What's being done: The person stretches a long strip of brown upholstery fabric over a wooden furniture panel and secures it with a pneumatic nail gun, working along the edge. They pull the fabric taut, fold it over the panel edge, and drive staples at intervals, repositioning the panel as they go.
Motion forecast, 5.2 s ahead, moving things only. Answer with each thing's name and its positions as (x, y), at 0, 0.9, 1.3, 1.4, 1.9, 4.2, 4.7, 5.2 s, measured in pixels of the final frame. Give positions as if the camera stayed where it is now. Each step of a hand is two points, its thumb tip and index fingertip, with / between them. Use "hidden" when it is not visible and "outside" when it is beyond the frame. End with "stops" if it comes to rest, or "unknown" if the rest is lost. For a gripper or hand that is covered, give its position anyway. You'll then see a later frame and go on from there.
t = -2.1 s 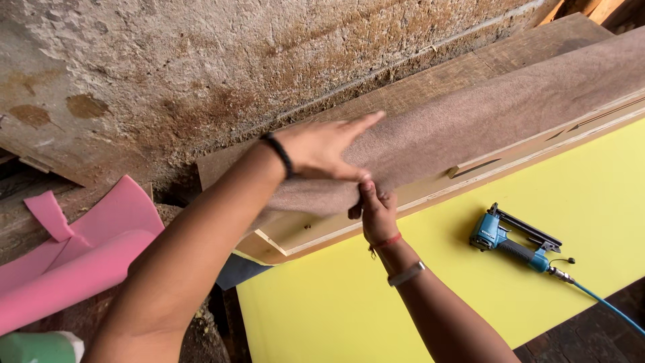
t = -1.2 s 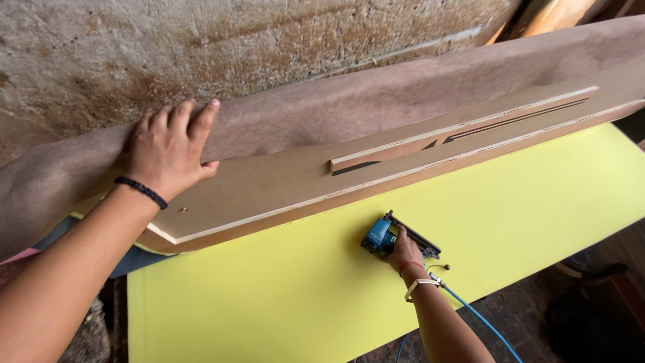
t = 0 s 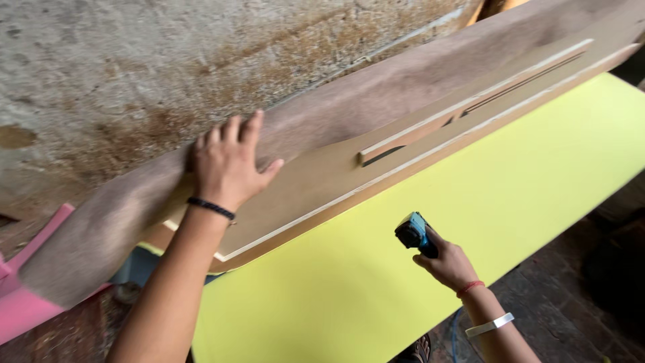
blue pneumatic nail gun: (416, 234) (519, 219) (526, 192) (524, 186) (522, 170) (513, 153) stops
long wooden furniture panel: (403, 151) (471, 114) (504, 96) (517, 89) (520, 81) outside outside (568, 73)
brown upholstery fabric strip: (353, 106) (478, 51) (523, 34) (524, 33) (507, 37) hidden outside outside
left hand: (276, 165)/(255, 113) (463, 73)/(429, 37) (515, 59)/(492, 9) (509, 60)/(485, 11) (484, 65)/(462, 23) unknown
right hand: (416, 258)/(423, 225) (502, 248)/(487, 212) (508, 219)/(497, 189) (509, 213)/(498, 184) (511, 181)/(505, 175) outside unknown

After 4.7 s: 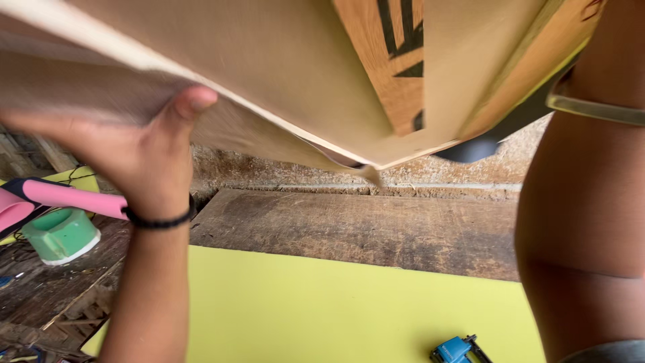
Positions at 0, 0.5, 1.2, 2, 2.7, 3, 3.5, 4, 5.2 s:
long wooden furniture panel: (363, 66) (291, 209) (338, 320) (438, 277) (502, 260) (502, 260) (540, 279) (550, 285) (526, 296)
brown upholstery fabric strip: (131, 96) (269, 100) (332, 277) (441, 233) (485, 227) (501, 222) (544, 251) (539, 248) (557, 244)
left hand: (191, 121)/(7, 113) (270, 249)/(256, 239) (347, 356)/(351, 351) (413, 217)/(396, 212) (570, 195)/(551, 202) (596, 179)/(576, 203) outside/(642, 198) (622, 199)/(596, 206) (642, 201)/(628, 218)

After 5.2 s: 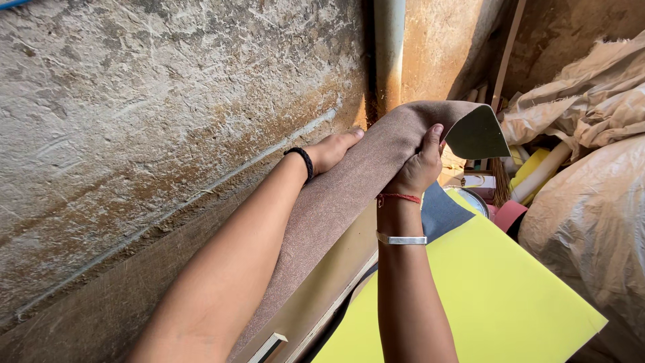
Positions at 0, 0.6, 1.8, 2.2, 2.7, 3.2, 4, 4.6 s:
blue pneumatic nail gun: hidden hidden hidden hidden hidden hidden outside (450, 259)
long wooden furniture panel: (317, 297) (315, 302) (346, 313) (355, 309) (363, 301) (345, 318) (294, 341) (289, 336)
brown upholstery fabric strip: (317, 222) (318, 251) (372, 276) (388, 265) (394, 259) (364, 293) (317, 257) (322, 242)
left hand: (361, 133)/(364, 146) (401, 159)/(409, 123) (440, 171)/(446, 146) (392, 204)/(410, 201) (415, 176)/(424, 154) (457, 193)/(470, 163) (385, 184)/(411, 161) (376, 187)/(400, 162)
right hand: (442, 128)/(428, 115) (427, 146)/(412, 144) (498, 188)/(469, 171) (510, 190)/(479, 167) (496, 194)/(462, 173) (466, 194)/(447, 186) outside (426, 252)/(425, 245)

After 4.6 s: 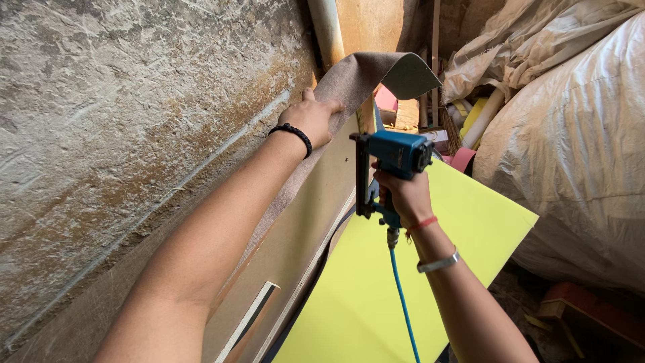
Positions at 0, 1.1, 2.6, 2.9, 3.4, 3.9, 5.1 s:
blue pneumatic nail gun: (388, 169) (400, 269) stops
long wooden furniture panel: (272, 277) (268, 307) (282, 336) (261, 351) (311, 294) (292, 277) (275, 289)
brown upholstery fabric strip: (287, 192) (266, 252) (304, 293) (271, 336) (327, 259) (307, 244) (275, 257)
left hand: (325, 133)/(342, 108) (274, 166)/(308, 177) (284, 251)/(312, 210) (324, 284)/(350, 247) (323, 191)/(339, 168) (322, 147)/(342, 132) (334, 175)/(336, 134)
right hand: (375, 179)/(374, 173) (359, 173)/(333, 179) (360, 253)/(346, 224) (390, 216)/(351, 209) (392, 187)/(368, 185) (371, 182)/(352, 180) (354, 182)/(337, 178)

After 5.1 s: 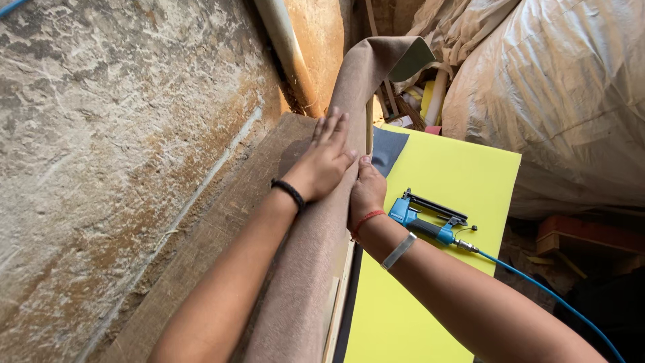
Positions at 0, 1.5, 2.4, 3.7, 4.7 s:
blue pneumatic nail gun: (425, 219) (396, 155) (444, 248) stops
long wooden furniture panel: (322, 277) (311, 293) (323, 311) (341, 346) (319, 331)
brown upholstery fabric strip: (312, 247) (293, 245) (285, 296) (344, 320) (313, 312)
left hand: (352, 149)/(342, 113) (317, 179)/(329, 130) (344, 173)/(309, 129) (418, 177)/(398, 142) (383, 158)/(364, 115)
right hand: (368, 154)/(348, 157) (368, 167)/(369, 163) (373, 239)/(368, 240) (389, 207)/(366, 210) (366, 216)/(346, 220)

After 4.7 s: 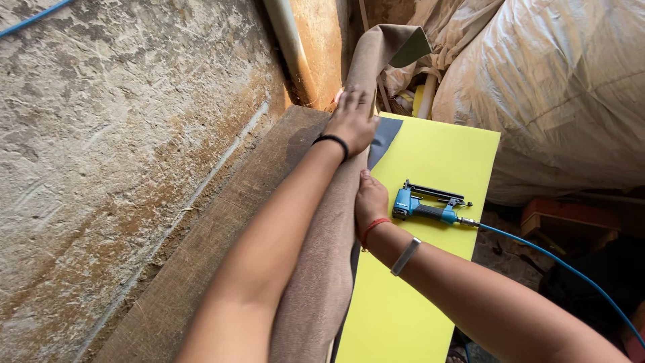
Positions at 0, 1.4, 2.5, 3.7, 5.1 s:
blue pneumatic nail gun: (428, 205) (377, 160) (401, 229) (424, 255) (424, 255)
long wooden furniture panel: (328, 267) (319, 261) (312, 276) (318, 338) (309, 326)
brown upholstery fabric strip: (322, 252) (287, 249) (279, 260) (322, 320) (311, 308)
left hand: (380, 116)/(364, 83) (314, 185)/(318, 126) (327, 179)/(314, 120) (371, 187)/(359, 148) (345, 271)/(366, 230)
right hand: (367, 171)/(349, 177) (365, 159)/(366, 159) (380, 248)/(385, 227) (371, 226)/(351, 229) (360, 222)/(343, 217)

